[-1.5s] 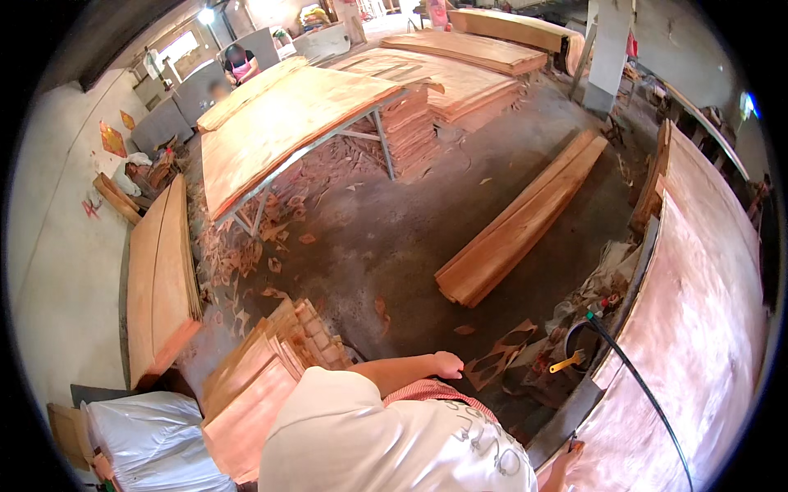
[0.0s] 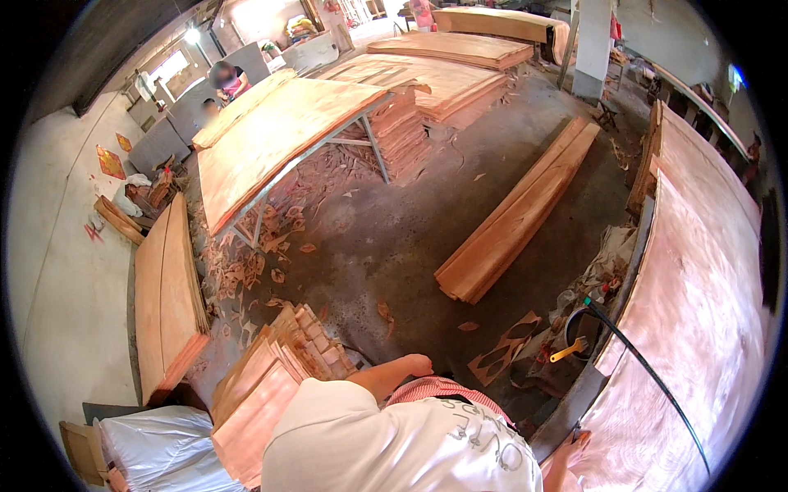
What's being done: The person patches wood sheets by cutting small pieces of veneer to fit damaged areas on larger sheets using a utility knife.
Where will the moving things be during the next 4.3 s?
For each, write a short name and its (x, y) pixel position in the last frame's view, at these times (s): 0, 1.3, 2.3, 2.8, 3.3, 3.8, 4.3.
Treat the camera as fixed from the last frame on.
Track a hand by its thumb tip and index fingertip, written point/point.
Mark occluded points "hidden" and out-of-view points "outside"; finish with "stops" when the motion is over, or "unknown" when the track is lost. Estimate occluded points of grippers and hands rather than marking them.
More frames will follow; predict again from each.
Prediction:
long black pole with green end cap: (654, 375) (654, 375) (668, 443) (555, 422) (564, 437) outside outside
large patched veneer sheet: (630, 440) (630, 440) (659, 439) outside outside outside hidden
black utility knife: (575, 433) (554, 430) (603, 438) outside (537, 474) outside outside
left hand: (433, 375)/(427, 373) (511, 328)/(522, 313) (522, 397)/(525, 387) (529, 417)/(526, 406) (539, 437)/(536, 431) (512, 454)/(512, 451) outside
right hand: (572, 437)/(587, 433) (551, 438)/(562, 435) (607, 430)/(607, 431) outside (532, 466)/(533, 469) outside outside

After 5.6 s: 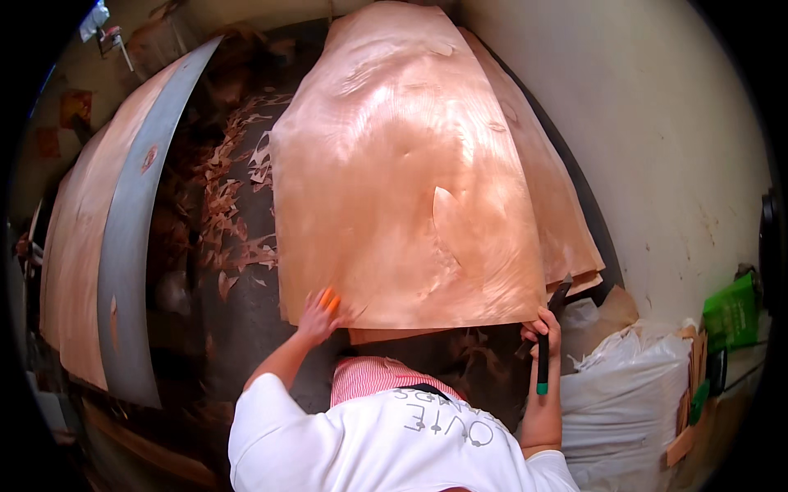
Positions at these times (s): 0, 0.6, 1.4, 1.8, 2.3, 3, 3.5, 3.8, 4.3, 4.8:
long black pole with green end cap: (543, 360) (624, 330) (603, 285) (596, 293) (576, 296) (579, 297) (575, 303) stops
large patched veneer sheet: (404, 172) (484, 168) (476, 159) (477, 176) (464, 183) (451, 207) (451, 212) (473, 231) (471, 248) (490, 232)
black utility knife: (559, 295) (582, 266) (596, 247) (587, 259) (569, 265) (571, 265) (567, 271) (564, 269) (564, 273) (559, 278)
left hand: (340, 319)/(336, 299) (406, 331)/(418, 334) (438, 297)/(440, 300) (452, 311)/(454, 314) (436, 310)/(437, 313) (424, 311)/(426, 315) (419, 318)/(422, 322) (422, 317)/(423, 321) (418, 320)/(421, 322) (435, 300)/(439, 302)
right hand: (543, 307)/(540, 315) (616, 292)/(617, 299) (590, 254)/(591, 253) (584, 263)/(586, 260) (565, 269)/(567, 266) (566, 271)/(573, 265) (564, 279)/(569, 271) (560, 275)/(567, 273) (561, 279)/(566, 276) (559, 283)/(565, 281)

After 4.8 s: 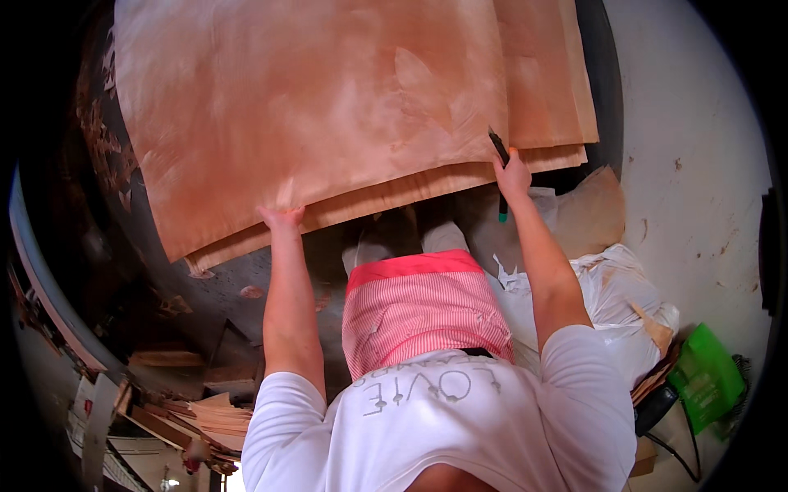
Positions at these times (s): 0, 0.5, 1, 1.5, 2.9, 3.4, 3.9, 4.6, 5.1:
long black pole with green end cap: (502, 204) (514, 200) (554, 184) (600, 35) (392, 316) (529, 305) (508, 269) (188, 408) (64, 367)
large patched veneer sheet: (314, 80) (314, 66) (320, 8) outside outside stops
black utility knife: (499, 146) (488, 145) (531, 204) (568, 258) hidden hidden hidden (410, 346) (209, 328)
left hand: (256, 199)/(275, 186) (254, 191)/(271, 183) (255, 202)/(270, 195) (342, 200)/(321, 194) (276, 341)/(266, 330) (254, 354)/(247, 344) (259, 348)/(251, 336) (249, 345)/(242, 334) (202, 353)/(203, 345)
right hand: (495, 157)/(509, 154) (488, 156)/(500, 151) (525, 203)/(529, 203) (564, 256)/(569, 263) (505, 317)/(509, 315) (493, 320)/(495, 320) (455, 351)/(457, 350) (400, 350)/(411, 344) (207, 332)/(223, 334)

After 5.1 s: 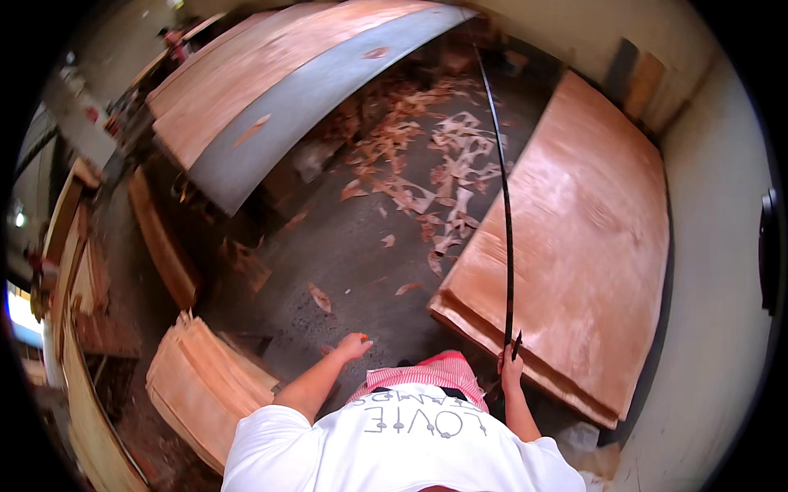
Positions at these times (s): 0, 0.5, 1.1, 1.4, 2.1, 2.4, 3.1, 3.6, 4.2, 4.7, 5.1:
long black pole with green end cap: (506, 197) (392, 118) (356, 68) (352, 57) (328, 60) (310, 53) (318, 41) stops
black utility knife: (516, 346) (426, 207) (384, 134) (381, 114) (339, 102) (390, 119) (454, 108) (480, 114) (503, 86) (508, 86) (517, 75)
oval veneer scrap with cut-out hole: (376, 53) (376, 53) (376, 53) (376, 53) (376, 53) (376, 53) (377, 54) (428, 59) hidden hidden hidden
left hand: (373, 343)/(365, 339) (311, 297)/(307, 301) (252, 172)/(251, 176) (258, 141)/(247, 141) (315, 108)/(322, 116) (267, 125)/(264, 130) (375, 69)/(365, 62) (415, 57)/(412, 52) (447, 41)/(443, 38) (446, 28)/(440, 27) (444, 19)/(437, 17)
right hand: (510, 346)/(502, 357) (422, 211)/(416, 226) (379, 138)/(375, 149) (377, 118)/(373, 128) (338, 103)/(339, 104) (390, 118)/(392, 121) (452, 108)/(452, 112) (475, 112)/(474, 118) (500, 86)/(499, 90) (505, 86)/(506, 90) (515, 74)/(515, 78)

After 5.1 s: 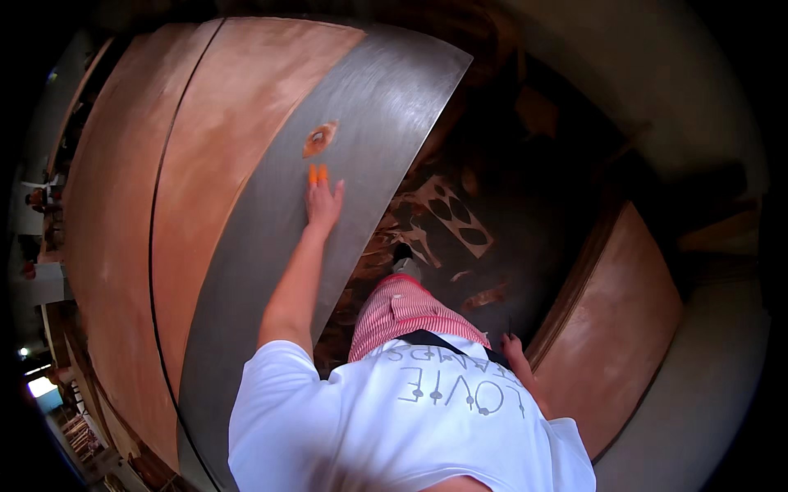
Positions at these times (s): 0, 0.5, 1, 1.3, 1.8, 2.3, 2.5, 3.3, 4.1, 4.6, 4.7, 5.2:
long black pole with green end cap: (153, 221) (153, 221) (153, 221) (153, 221) (153, 221) (153, 221) (153, 221) (153, 221) (153, 221) (153, 221) (153, 221) (176, 423)
black utility knife: (510, 330) (489, 268) (515, 230) (526, 243) (486, 249) (439, 335) (407, 354) (307, 395) (234, 420) (228, 439) (226, 435) (224, 425)
small leaf-shaped veneer scrap: (320, 139) (346, 169) (363, 296) hidden hidden hidden hidden hidden hidden hidden hidden hidden
left hand: (339, 183)/(321, 168) (360, 201)/(341, 176) (372, 316)/(352, 298) (416, 345)/(394, 342) (429, 397)/(415, 400) (428, 452)/(421, 453) (426, 458)/(422, 460) (400, 472)/(403, 473) (262, 482)/(260, 481) (219, 473)/(212, 472) (213, 467)/(203, 467) (204, 462)/(194, 462)
right hand: (503, 335)/(502, 338) (486, 273)/(486, 276) (512, 234)/(511, 237) (526, 250)/(531, 251) (490, 259)/(495, 260) (444, 342)/(448, 334) (414, 360)/(419, 351) (315, 402)/(317, 393) (238, 426)/(245, 422) (229, 444)/(233, 439) (228, 441)/(232, 436) (225, 431)/(231, 427)

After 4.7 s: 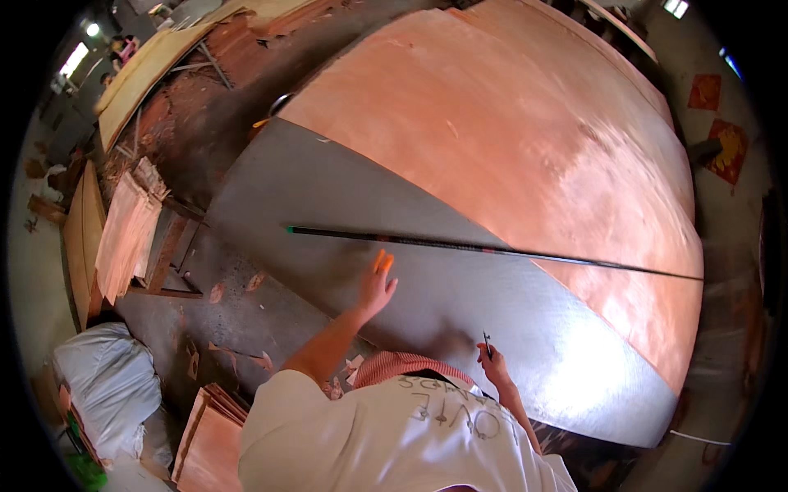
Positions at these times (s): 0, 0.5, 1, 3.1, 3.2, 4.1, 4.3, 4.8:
long black pole with green end cap: (499, 251) (491, 248) (486, 251) (401, 387) (390, 385) (217, 231) (219, 198) (239, 147)
black utility knife: (488, 346) (499, 342) (490, 334) (345, 368) (339, 364) (227, 227) (229, 197) (238, 188)
left hand: (395, 282)/(390, 260) (390, 255)/(386, 231) (385, 264)/(382, 240) (258, 386)/(254, 374) (252, 383)/(249, 372) (158, 243)/(158, 232) (161, 214)/(163, 204) (183, 168)/(188, 162)
right hand: (482, 350)/(480, 348) (492, 343)/(489, 345) (484, 336)/(482, 337) (339, 370)/(343, 364) (333, 365)/(337, 359) (230, 231)/(226, 225) (232, 202)/(229, 196) (238, 195)/(239, 188)

